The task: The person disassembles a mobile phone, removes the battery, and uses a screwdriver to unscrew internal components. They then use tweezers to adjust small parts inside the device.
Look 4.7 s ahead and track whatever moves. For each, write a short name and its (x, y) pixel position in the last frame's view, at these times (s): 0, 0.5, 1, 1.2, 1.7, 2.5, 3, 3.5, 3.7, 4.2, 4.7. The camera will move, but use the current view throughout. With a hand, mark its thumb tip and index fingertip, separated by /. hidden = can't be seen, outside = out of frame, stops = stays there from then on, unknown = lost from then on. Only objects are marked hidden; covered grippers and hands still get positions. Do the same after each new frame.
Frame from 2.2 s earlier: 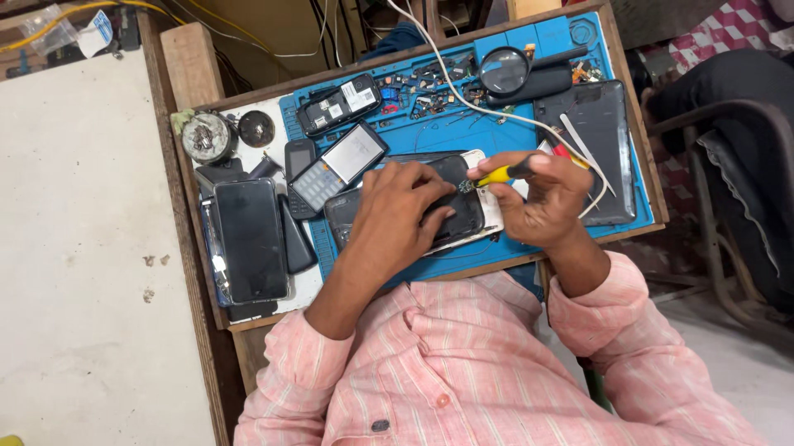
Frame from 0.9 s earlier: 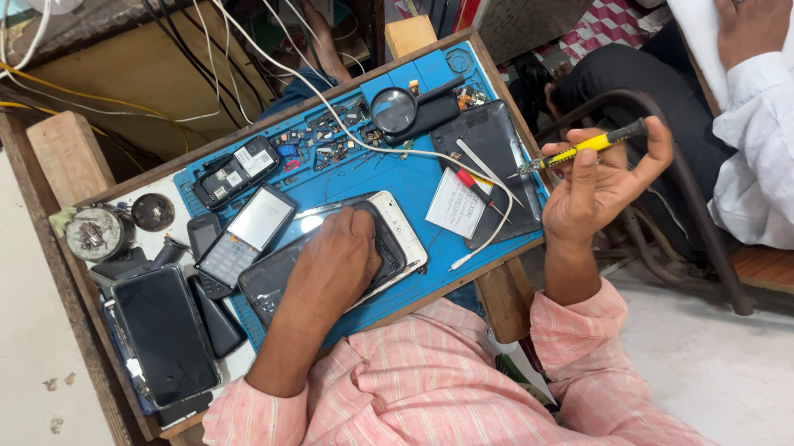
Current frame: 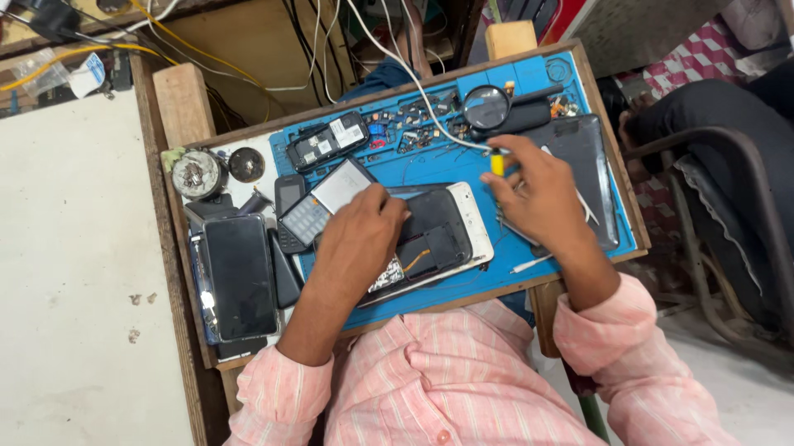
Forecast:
yellow and black screwdriver: (498, 165) (461, 162) stops
opened black phone with orange flex cable: (416, 258) (423, 245) (417, 237) (403, 220) (372, 229) (415, 246) (411, 241) (413, 240) (415, 240) (433, 246) (441, 258)
metal tweezers: (586, 208) (586, 208) (586, 208) (565, 165) (550, 184) (516, 224) (492, 271) (492, 260) (495, 252) (520, 180) (518, 189)
small black phone cover plate: hidden hidden hidden hidden hidden (412, 209) (406, 208) (408, 208) (411, 208) (437, 225) (450, 242)
left hand: (408, 217)/(396, 212) (428, 280)/(415, 219) (427, 262)/(407, 214) (405, 235)/(402, 198) (348, 214)/(399, 197) (434, 243)/(422, 207) (434, 242)/(418, 209) (436, 243)/(415, 204) (436, 243)/(413, 198) (449, 269)/(445, 218) (453, 280)/(457, 233)
right hand: (486, 178)/(497, 140) (578, 187)/(590, 161) (596, 204)/(597, 180) (584, 203)/(586, 183) (628, 187)/(628, 176) (474, 221)/(483, 211) (452, 236)/(457, 238) (449, 233)/(452, 230) (454, 228)/(456, 226) (482, 199)/(489, 182) (479, 215)/(488, 195)

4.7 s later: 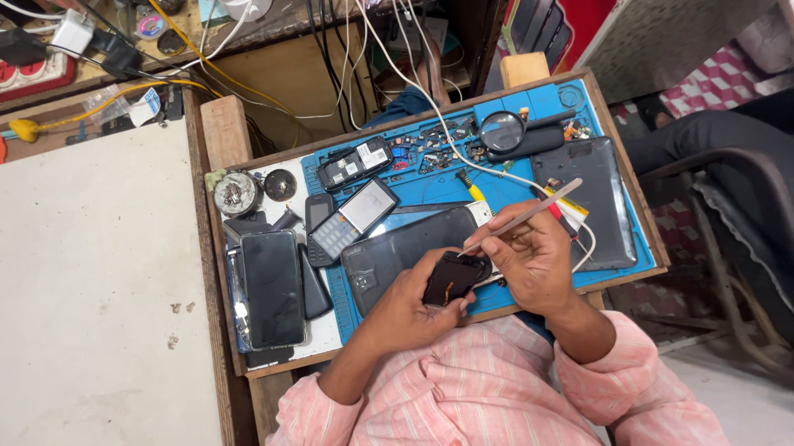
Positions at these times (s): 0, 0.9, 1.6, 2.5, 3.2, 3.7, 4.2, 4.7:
opened black phone with orange flex cable: (452, 281) (448, 276) (444, 283) (453, 301) (450, 317) (432, 301) stops
metal tweezers: (521, 217) (518, 242) (506, 287) (474, 215) (465, 227) (512, 206) (467, 260) (524, 221)
small black phone cover plate: (460, 266) (454, 263) (448, 265) (461, 283) (466, 292) (441, 265) (431, 251) (481, 201)
left hand: (464, 303)/(467, 258) (453, 296)/(451, 242) (456, 303)/(448, 251) (466, 328)/(465, 285) (433, 287)/(469, 291) (411, 266)/(456, 277) (413, 261)/(449, 272) (407, 261)/(453, 271)
right hand: (488, 242)/(495, 223) (476, 253)/(489, 239) (461, 262)/(469, 261) (463, 240)/(463, 231) (466, 245)/(462, 240) (495, 212)/(480, 211) (440, 259)/(439, 237) (491, 201)/(501, 200)

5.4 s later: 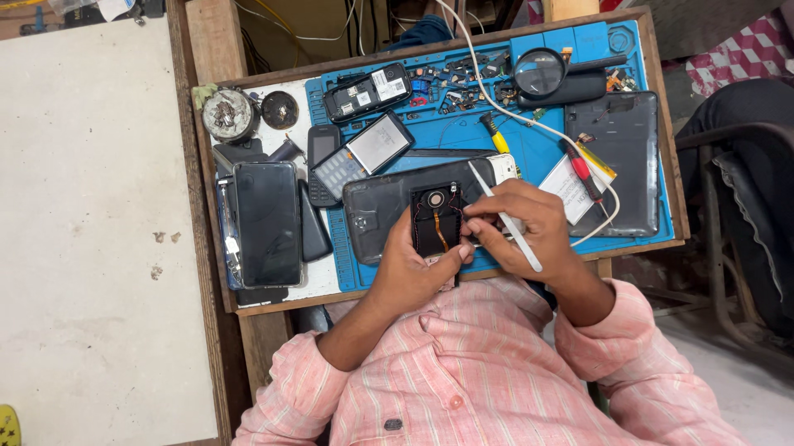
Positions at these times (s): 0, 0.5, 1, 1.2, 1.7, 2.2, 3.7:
left hand: (466, 249)/(456, 219) (463, 243)/(454, 218) (462, 242)/(457, 216) (465, 244)/(459, 220) (471, 245)/(461, 196) (471, 246)/(464, 202) (448, 247)/(455, 207)
right hand: (473, 221)/(472, 208) (463, 222)/(464, 211) (464, 227)/(465, 219) (464, 229)/(467, 218) (478, 229)/(474, 225) (477, 232)/(476, 226) (470, 236)/(467, 223)

